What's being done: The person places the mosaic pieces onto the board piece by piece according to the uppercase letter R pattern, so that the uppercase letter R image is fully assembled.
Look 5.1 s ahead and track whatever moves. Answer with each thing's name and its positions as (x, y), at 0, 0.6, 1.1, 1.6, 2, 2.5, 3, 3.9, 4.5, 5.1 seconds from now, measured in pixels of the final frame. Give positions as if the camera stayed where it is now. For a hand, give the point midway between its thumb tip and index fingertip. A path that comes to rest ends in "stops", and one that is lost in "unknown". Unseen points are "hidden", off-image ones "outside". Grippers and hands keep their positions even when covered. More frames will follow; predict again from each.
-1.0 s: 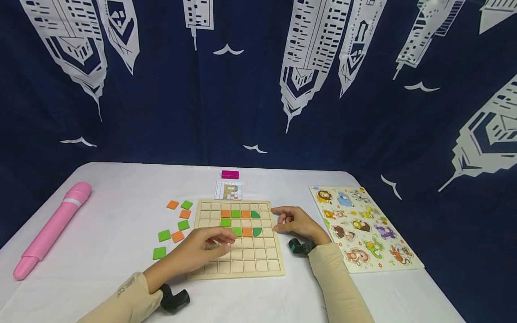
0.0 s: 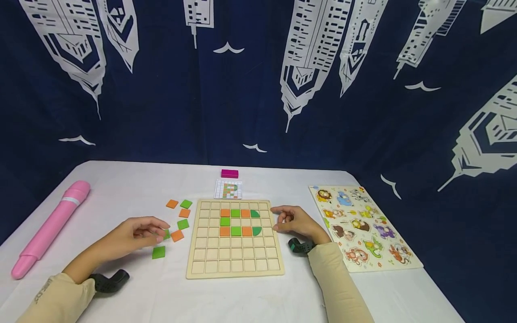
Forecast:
light green square tile: (158, 252) (158, 252) (160, 250) (163, 243) (175, 232) (205, 220) (235, 212) (257, 210) (256, 219) (256, 221)
left hand: (172, 234) (160, 254) (161, 252) (166, 245) (177, 235) (207, 222) (236, 214) (260, 210) (259, 220) (259, 222)

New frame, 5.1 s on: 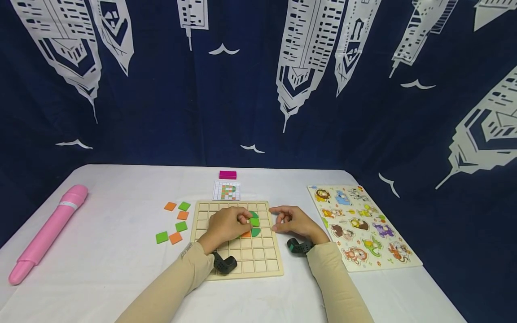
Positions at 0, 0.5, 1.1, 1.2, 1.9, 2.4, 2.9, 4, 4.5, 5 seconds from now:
light green square tile: (162, 238) (162, 238) (162, 238) (162, 238) (162, 238) (162, 238) (162, 238) (162, 237) (167, 228) (193, 236)
left hand: (257, 223) (257, 223) (257, 217) (256, 215) (222, 221) (188, 223) (171, 222) (163, 239) (169, 232) (194, 239)

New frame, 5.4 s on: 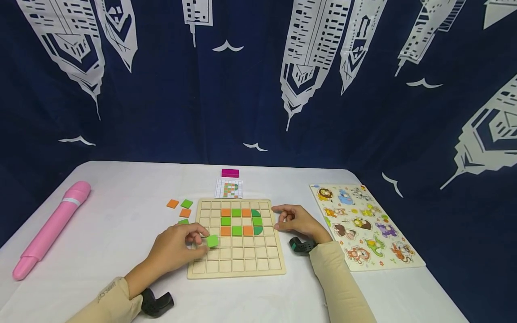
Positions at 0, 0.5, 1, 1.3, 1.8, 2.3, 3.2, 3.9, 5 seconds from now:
light green square tile: (212, 241) (227, 240) stops
orange square tile: (173, 204) (173, 204) (173, 204) (173, 204) (173, 204) (173, 204) (173, 204) (173, 204) (174, 189)
left hand: (213, 244) (227, 242) (227, 242) (227, 243) (227, 241) (218, 225) (170, 194) (175, 204) (178, 189)

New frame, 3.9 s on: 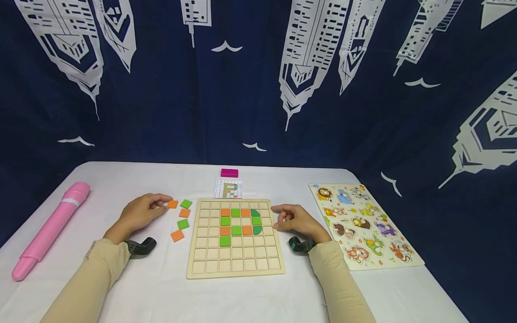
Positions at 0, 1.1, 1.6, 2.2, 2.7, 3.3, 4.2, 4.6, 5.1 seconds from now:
orange square tile: (172, 205) (173, 190) (201, 196) (237, 227) (238, 231) (237, 238) stops
left hand: (174, 205) (178, 190) (204, 196) (239, 227) (241, 232) (241, 239) (240, 241) stops

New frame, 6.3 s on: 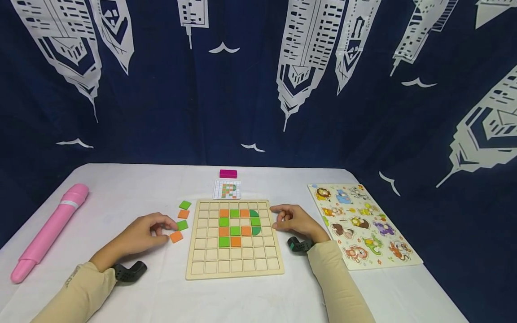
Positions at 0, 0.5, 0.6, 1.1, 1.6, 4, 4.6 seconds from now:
orange square tile: (176, 237) (176, 237) (176, 238) (179, 237) (184, 233) (224, 252) (224, 253)
left hand: (179, 235) (182, 236) (182, 237) (182, 239) (185, 233) (226, 255) (225, 249)

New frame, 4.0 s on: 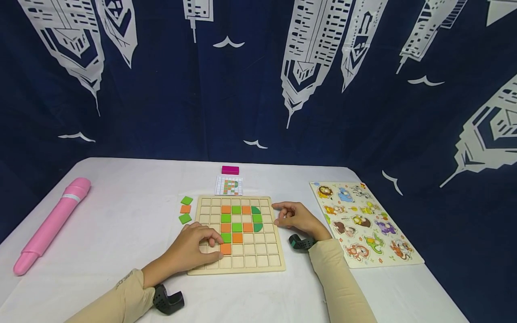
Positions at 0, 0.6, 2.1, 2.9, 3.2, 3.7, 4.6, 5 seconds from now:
light green square tile: (185, 218) (185, 218) (184, 219) (185, 217) (186, 213) (199, 217) (224, 253) (225, 260)
left hand: (228, 251) (228, 245) (187, 220) (186, 218) (189, 215) (203, 220) (226, 254) (226, 263)

